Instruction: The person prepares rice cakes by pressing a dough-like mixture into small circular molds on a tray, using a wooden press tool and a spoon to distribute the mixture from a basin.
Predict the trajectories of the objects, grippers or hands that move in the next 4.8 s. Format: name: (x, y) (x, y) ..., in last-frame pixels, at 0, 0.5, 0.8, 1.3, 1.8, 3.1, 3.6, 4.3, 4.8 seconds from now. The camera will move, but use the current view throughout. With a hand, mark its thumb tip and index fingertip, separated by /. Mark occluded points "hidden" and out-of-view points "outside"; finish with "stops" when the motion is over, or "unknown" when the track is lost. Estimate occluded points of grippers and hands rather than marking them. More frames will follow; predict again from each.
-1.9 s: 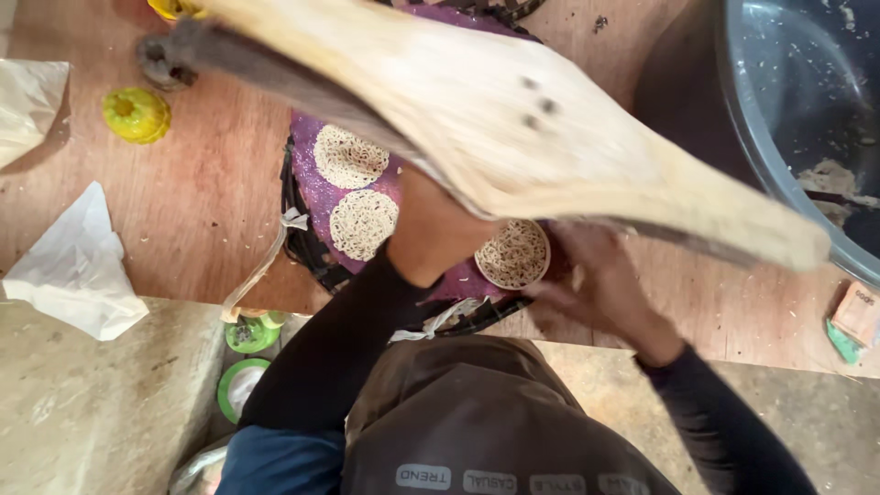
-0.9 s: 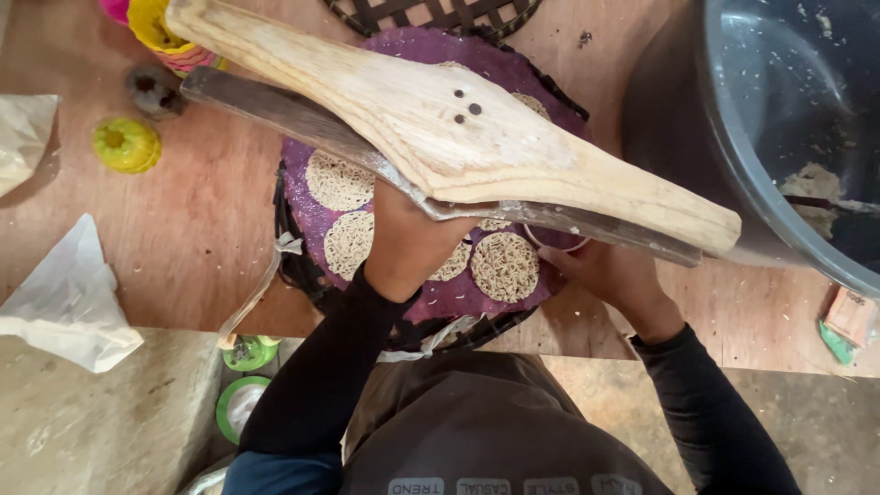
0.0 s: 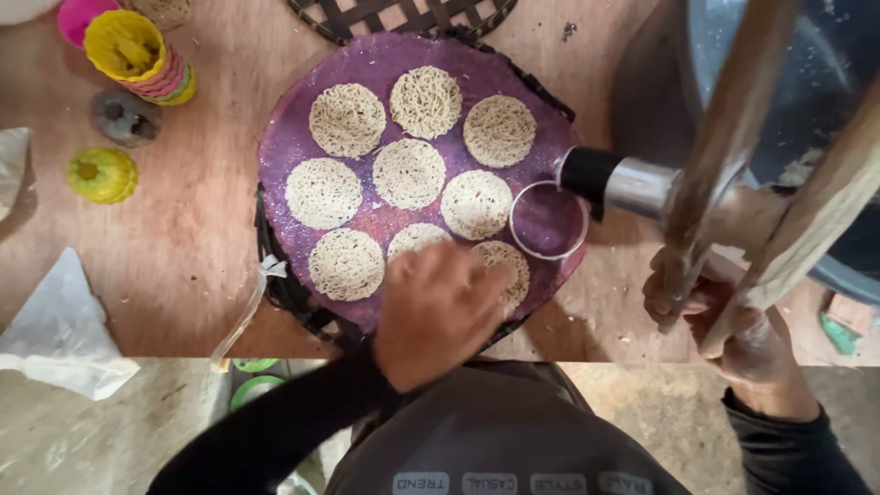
light wooden press plunger: (811, 213) (744, 252) (718, 257) (556, 254) (500, 258) (512, 226) (541, 237) (647, 435) (703, 283)
dark wooden press handle with metal barrel: (694, 193) (661, 212) (641, 241) (489, 255) (453, 272) (455, 233) (424, 220) (470, 297) (434, 378)
woven tray with purple liner and rice cakes: (415, 186) (421, 187) (382, 195) (349, 186) stops
left hand: (509, 303)/(502, 262) (472, 361)/(478, 346) (382, 369)/(406, 341) (254, 119)/(358, 159) (298, 142)/(329, 189) (298, 141)/(333, 168) (552, 317)/(551, 244) (445, 359)/(436, 336) (413, 450)/(464, 345)
right hand: (754, 312)/(659, 286) (696, 335)/(623, 275) (685, 356)/(627, 300) (649, 303)/(612, 279) (568, 266)/(576, 312) (596, 246)/(643, 274) (630, 272)/(664, 268) (606, 349)/(638, 367) outside

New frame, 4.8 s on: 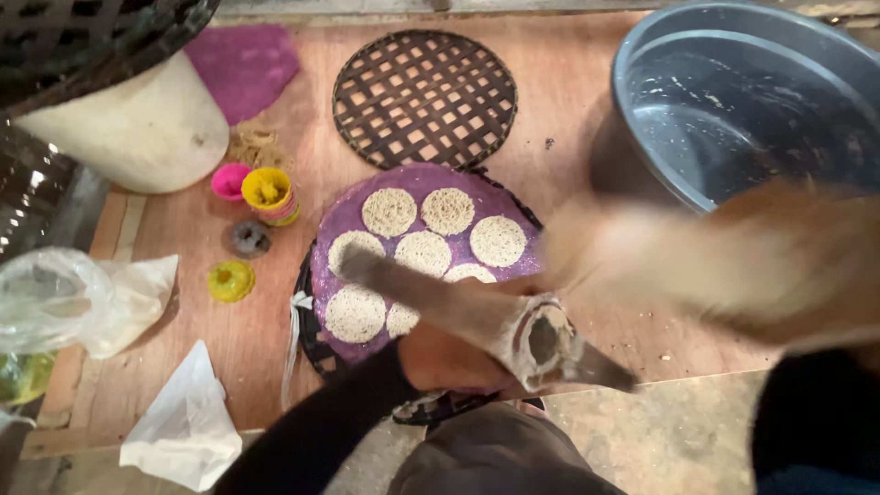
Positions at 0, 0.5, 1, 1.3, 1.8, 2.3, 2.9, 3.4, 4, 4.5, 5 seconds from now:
light wooden press plunger: (715, 268) (656, 140) (804, 92) (790, 102) (771, 121) (764, 124) (782, 122) (769, 132) (790, 121) (754, 109) (839, 100)
dark wooden press handle with metal barrel: (536, 341) (691, 293) (879, 193) (869, 191) (854, 209) (836, 212) (847, 208) (844, 216) (861, 205) (801, 195) (858, 174)
long spatula: (860, 211) (860, 211) (850, 207) outside outside (849, 238) outside (810, 228) outside outside outside
left hand: (528, 399)/(553, 316) (625, 247)/(629, 198) (826, 171)/(861, 131) (827, 177)/(853, 145) (808, 187)/(814, 157) (789, 188)/(819, 161) (803, 179)/(836, 155) (796, 187)/(784, 148) (834, 192)/(852, 151) (806, 169)/(807, 134) (869, 142)/outside
right hand: (847, 175)/(836, 162) (691, 185)/(659, 188) outside outside outside outside (853, 249)/(847, 240) outside (822, 282)/(807, 283) outside outside

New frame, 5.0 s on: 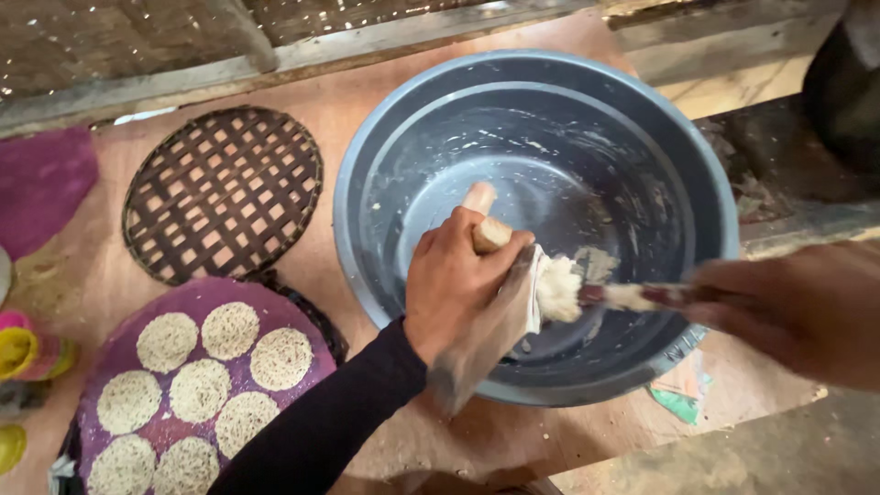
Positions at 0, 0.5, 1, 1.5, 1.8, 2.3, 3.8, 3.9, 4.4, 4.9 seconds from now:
light wooden press plunger: (485, 223) (429, 187) (413, 189) (451, 209) (435, 206) (470, 212) outside (308, 481) outside (324, 428)
dark wooden press handle with metal barrel: (516, 302) (478, 240) (463, 246) (504, 278) (482, 261) (524, 290) outside outside outside (304, 455)
long spatula: (646, 296) (632, 291) (558, 285) (575, 296) (582, 257) (577, 285) (555, 214) stops
left hand: (526, 263)/(534, 235) (522, 248)/(484, 189) (483, 191)/(457, 197) (510, 228)/(481, 227) (503, 220)/(485, 218) (523, 244)/(520, 224) outside outside/(16, 417) outside outside/(313, 467)
right hand: (701, 326)/(697, 319) (724, 354)/(723, 295) (603, 350)/(610, 317) (664, 352)/(625, 284) (633, 335)/(643, 306) (635, 329)/(604, 277) (367, 448)/(351, 400) (364, 470)/(348, 415) outside/(343, 489) outside/(351, 465)

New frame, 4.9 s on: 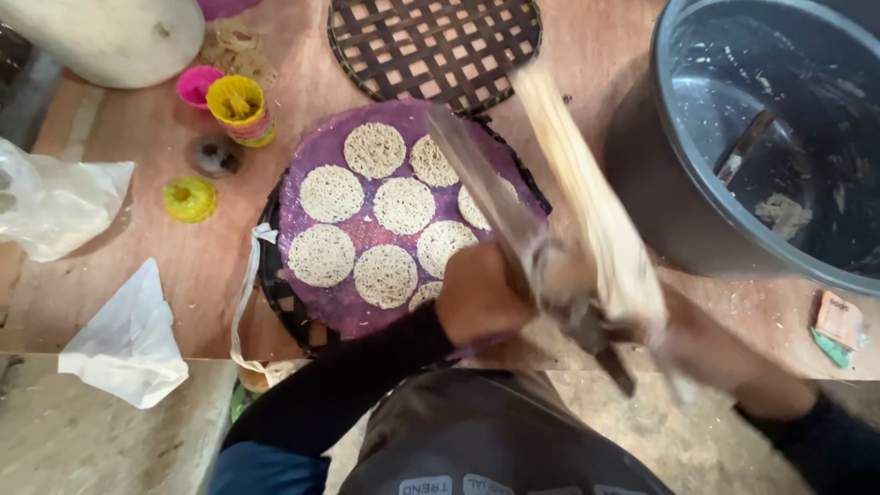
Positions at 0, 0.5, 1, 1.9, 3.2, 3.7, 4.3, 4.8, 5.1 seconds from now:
light wooden press plunger: (605, 234) (610, 224) (551, 237) (596, 203) (493, 284) (486, 31) (512, 49) stops
dark wooden press handle with metal barrel: (543, 261) (539, 252) (503, 252) (524, 216) (424, 275) (529, 39) (551, 59) stops
yellow plastic mold cup: (235, 99) (235, 99) (235, 99) (235, 99) (235, 99) (235, 99) (211, 102) (237, 88) (268, 162)
bright pink plastic mold cup: hidden hidden hidden hidden hidden hidden hidden (137, 118) (105, 186)
salmon plastic mold cup: hidden hidden hidden hidden hidden hidden hidden (211, 108) (231, 181)
dark red plastic mold cup: hidden hidden hidden hidden hidden hidden hidden (228, 99) (252, 174)
left hand: (547, 305)/(542, 275) (385, 88)/(480, 76) (385, 125)/(405, 164) (541, 245)/(527, 202) (467, 311)/(455, 258) (228, 265)/(187, 242) (256, 245)/(231, 219) (194, 206)/(185, 174) (204, 181)/(258, 171)
right hand: (658, 333)/(583, 283) (665, 267)/(622, 312) (608, 278)/(606, 307) (632, 301)/(590, 266) (573, 362)/(537, 310) (510, 112)/(539, 77) (240, 89)/(247, 90) (257, 90)/(255, 93) (274, 148)/(266, 137)

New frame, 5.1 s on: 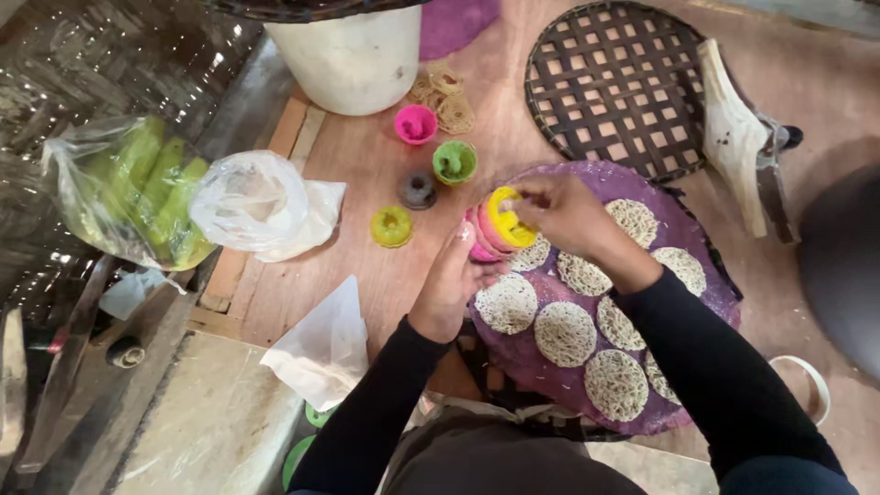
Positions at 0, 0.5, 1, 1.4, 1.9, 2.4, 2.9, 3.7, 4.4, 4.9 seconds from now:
yellow plastic mold cup: (510, 217) (543, 180) (684, 212) (771, 310) (748, 338) stops
bright pink plastic mold cup: (478, 238) (473, 259) (549, 275) (632, 286) (752, 392) (590, 393) (581, 372) stops
salmon plastic mold cup: (488, 231) (528, 195) (544, 204) stops
dark red plastic mold cup: (496, 226) (535, 189) (685, 221) (711, 232) stops
left hand: (458, 225)/(493, 222) (433, 254)/(465, 256) (474, 270)/(503, 273) (531, 274)/(560, 279) (649, 384)/(643, 348) (481, 339)/(454, 302) (495, 363)/(489, 342) (508, 388)/(513, 379) (496, 399)/(508, 390) (495, 349)/(487, 327)
right hand: (516, 205)/(504, 193) (556, 168)/(556, 161) (697, 207)/(703, 202) (788, 301)/(788, 293) (657, 383)/(649, 354) (579, 370)/(572, 353) (676, 351)/(661, 334) (588, 374)/(596, 370) (557, 378)/(565, 372) (707, 205)/(713, 204)

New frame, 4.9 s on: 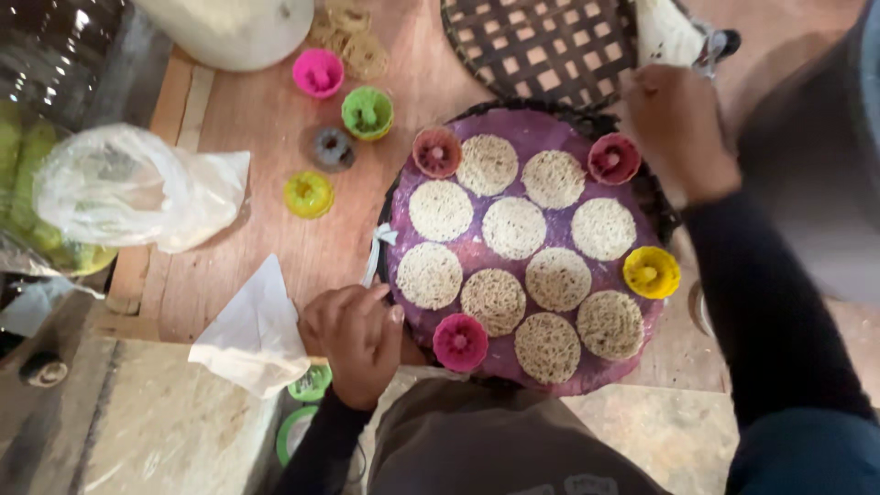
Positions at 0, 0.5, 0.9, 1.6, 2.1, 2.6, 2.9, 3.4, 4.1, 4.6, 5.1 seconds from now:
round bamboo lattice tray: (540, 39) (540, 39) outside (575, 164) (538, 246) (524, 243) (523, 239) (523, 217) stops
left hand: (399, 310)/(385, 289) (398, 307)/(385, 288) (407, 294)/(396, 273) (370, 207)/(396, 193) (394, 280)/(377, 303) (394, 291)/(378, 313) (400, 288)/(381, 311) (344, 271)/(288, 237) (350, 265)/(341, 263) (350, 282)/(336, 262) (377, 287)/(314, 264)
right hand: (631, 113)/(637, 111) (610, 58)/(642, 42) (610, 70)/(626, 66) (745, 163)/(728, 143) (681, 234)/(676, 221) (662, 237)/(670, 225) (665, 234)/(670, 217) (582, 88)/(579, 71) outside outside (669, 17)/(660, 18)

